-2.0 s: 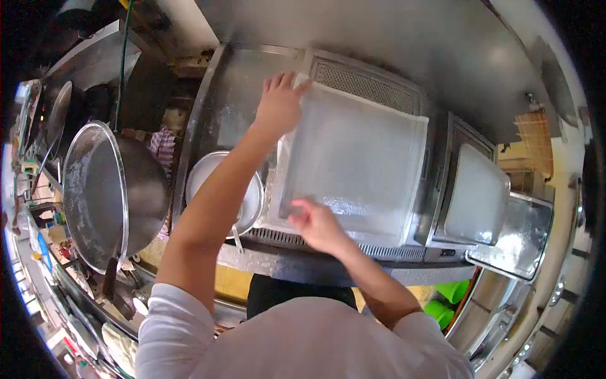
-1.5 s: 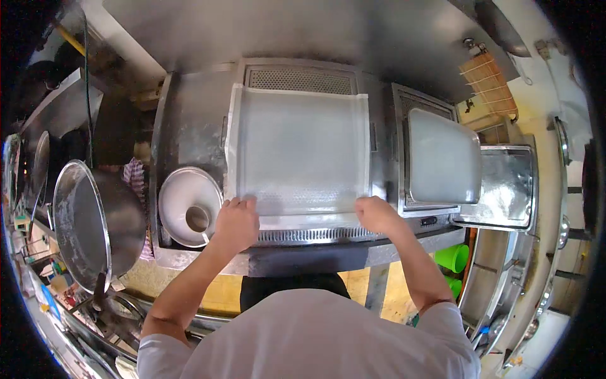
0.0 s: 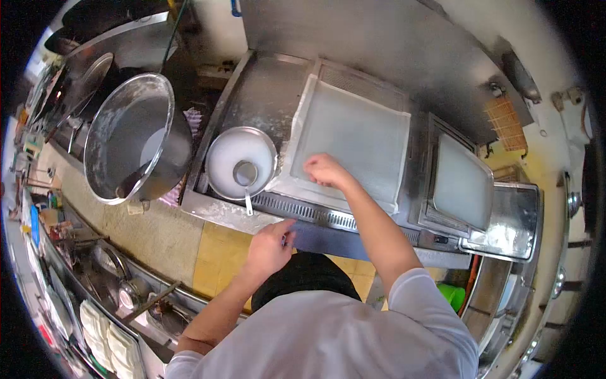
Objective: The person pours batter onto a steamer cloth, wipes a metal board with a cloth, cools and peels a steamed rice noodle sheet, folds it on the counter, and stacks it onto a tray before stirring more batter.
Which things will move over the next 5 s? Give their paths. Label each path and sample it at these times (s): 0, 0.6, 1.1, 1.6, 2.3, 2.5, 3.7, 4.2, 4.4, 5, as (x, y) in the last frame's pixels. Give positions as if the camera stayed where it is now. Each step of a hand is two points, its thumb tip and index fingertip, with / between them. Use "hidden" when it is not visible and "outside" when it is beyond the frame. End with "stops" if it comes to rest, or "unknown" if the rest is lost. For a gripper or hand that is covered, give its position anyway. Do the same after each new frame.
long metal ladle with wooden handle: (138, 174) (138, 174) (138, 174) (122, 177) (148, 153) (142, 170) (148, 144) (137, 153) (139, 151) (147, 139)
left hand: (292, 235)/(292, 222) (326, 245)/(326, 233) (283, 250)/(281, 233) (116, 237)/(109, 224) (115, 204)/(113, 197) (116, 204)/(113, 197) (117, 209)/(113, 197) (117, 207)/(114, 196) (117, 207)/(113, 194) (104, 199)/(100, 189)
right hand: (306, 169)/(306, 170) (389, 215)/(389, 213) (300, 250)/(298, 238) (114, 208)/(101, 207) (119, 172)/(128, 157) (122, 190)/(128, 178) (135, 164)/(139, 159) (118, 166)/(124, 162) (131, 162)/(136, 160) (140, 152)/(144, 150)

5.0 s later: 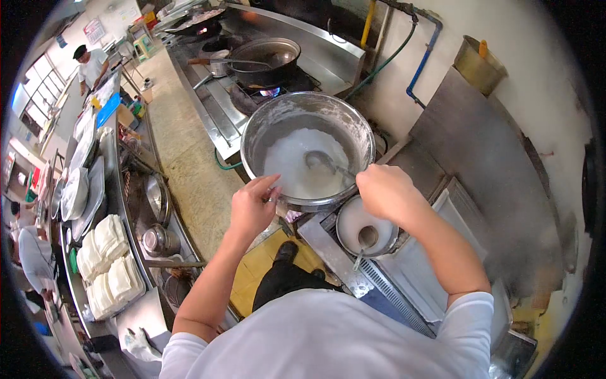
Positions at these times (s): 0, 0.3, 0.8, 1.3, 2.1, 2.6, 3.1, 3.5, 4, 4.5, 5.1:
long metal ladle with wooden handle: (343, 171) (336, 163) (286, 142) (264, 122) (262, 131) (256, 141) (253, 142) (259, 134) (263, 120) (263, 126) (263, 126)
small metal measuring cup with handle: (367, 236) (367, 236) (367, 236) (368, 236) (405, 211) (321, 157) (314, 176) (288, 195) (287, 157) (318, 152) (429, 234)
left hand: (281, 190)/(280, 178) (293, 160)/(301, 143) (299, 141)/(305, 131) (272, 110)/(274, 96) (264, 118)/(266, 104) (256, 129)/(255, 115) (252, 131)/(252, 114) (257, 125)/(258, 111) (266, 112)/(264, 100) (251, 110)/(236, 90) (377, 243)/(387, 229)
right hand: (369, 195)/(369, 194) (361, 186)/(362, 186) (361, 156)/(368, 148) (358, 253)/(362, 258) (396, 232)/(394, 228) (334, 171)/(334, 169) (319, 190)/(322, 191) (299, 204)/(297, 207) (304, 170)/(306, 177) (335, 166)/(337, 176) (434, 259)/(428, 266)

